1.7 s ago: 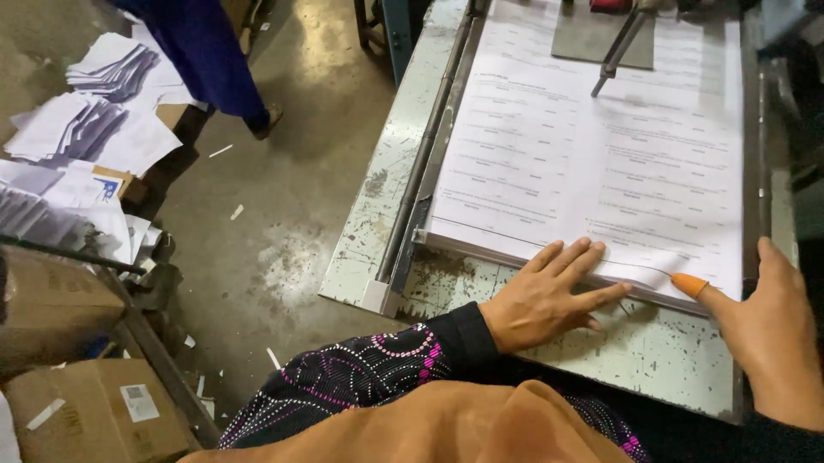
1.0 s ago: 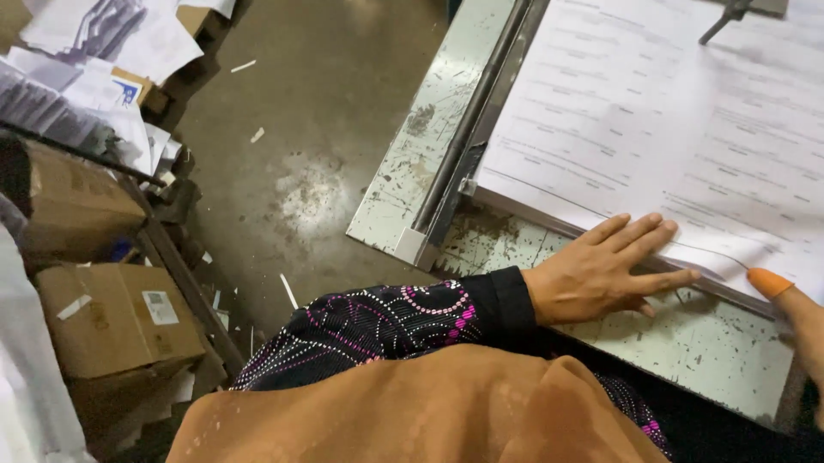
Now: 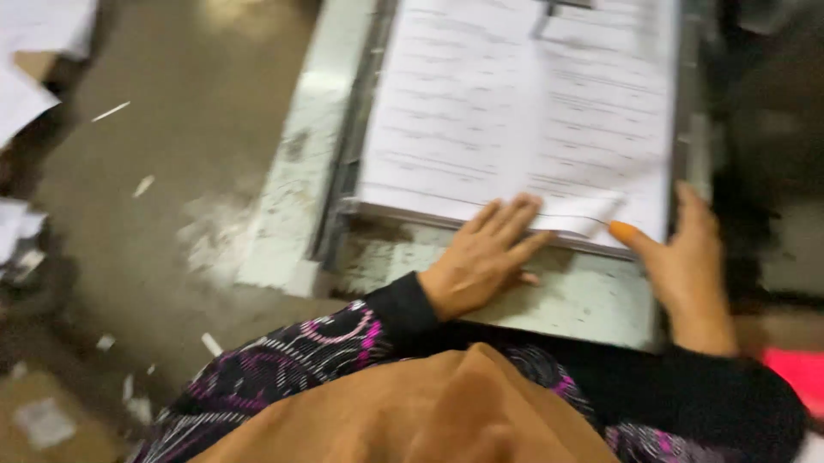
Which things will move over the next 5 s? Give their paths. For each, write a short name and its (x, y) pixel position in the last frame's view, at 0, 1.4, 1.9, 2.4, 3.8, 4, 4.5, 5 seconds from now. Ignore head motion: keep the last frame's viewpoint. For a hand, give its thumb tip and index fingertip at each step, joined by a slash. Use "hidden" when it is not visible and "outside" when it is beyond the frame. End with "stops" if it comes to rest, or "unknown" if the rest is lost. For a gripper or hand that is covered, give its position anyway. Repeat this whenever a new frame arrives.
printed white paper sheets: (521, 100) (562, 90) stops
left hand: (539, 282)/(550, 228) (559, 287)/(585, 232) stops
right hand: (616, 228)/(682, 182) (644, 224)/(718, 179) (639, 224)/(717, 178) (643, 224)/(718, 177) (639, 222)/(716, 176) (642, 226)/(716, 179) (640, 224)/(717, 178) (632, 222)/(714, 178)

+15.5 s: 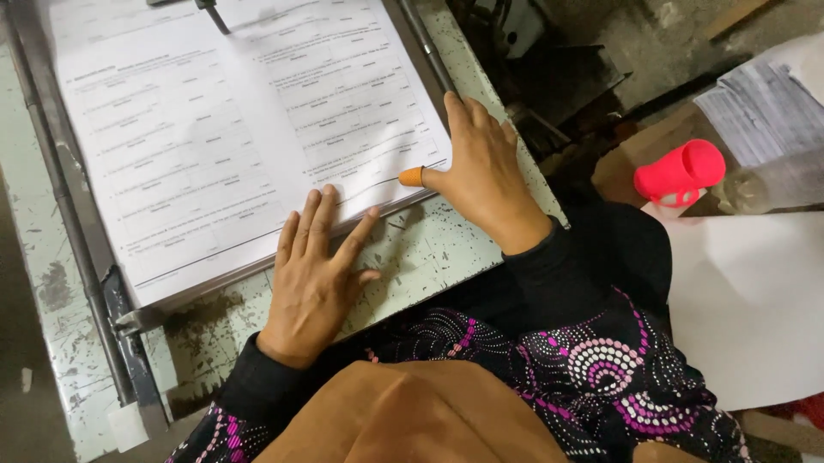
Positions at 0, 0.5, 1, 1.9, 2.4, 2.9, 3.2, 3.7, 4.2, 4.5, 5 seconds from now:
printed white paper sheets: (251, 99) (253, 97) (253, 96) (252, 99) (235, 100) (224, 95) (225, 94) (229, 103) (229, 114) (228, 119) (229, 124)
left hand: (386, 276)/(374, 208) (386, 275)/(373, 207) (385, 274)/(373, 208) (387, 277)/(376, 209) (386, 277)/(369, 211) (378, 269)/(360, 208) (377, 268)/(365, 211) (370, 265)/(360, 210) (370, 266)/(356, 210) (373, 267)/(356, 212) (376, 271)/(360, 214)

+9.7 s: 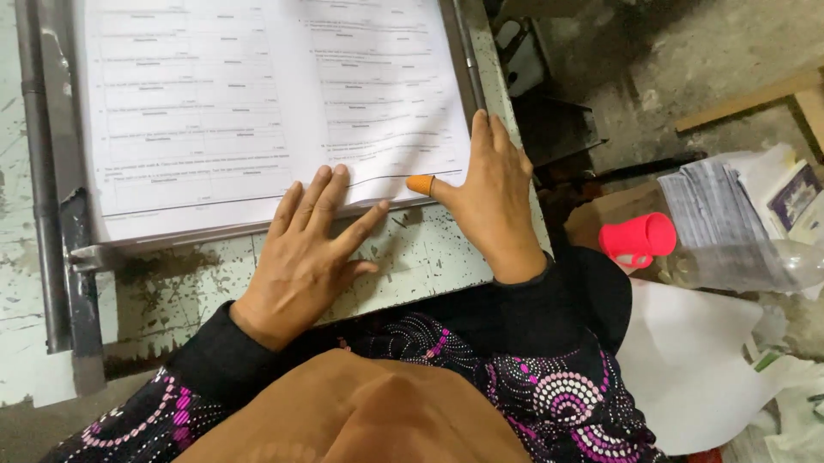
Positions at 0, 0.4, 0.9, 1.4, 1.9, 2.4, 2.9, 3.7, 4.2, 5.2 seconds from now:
printed white paper sheets: (276, 72) (278, 71) (276, 71) (295, 57) (296, 53) (292, 58) (291, 57) (288, 55) (289, 57) (299, 55)
right hand: (412, 180)/(481, 111) (413, 181)/(482, 110) (402, 178)/(483, 111) (434, 180)/(495, 113) (433, 176)/(493, 113) (431, 177)/(491, 112) stops

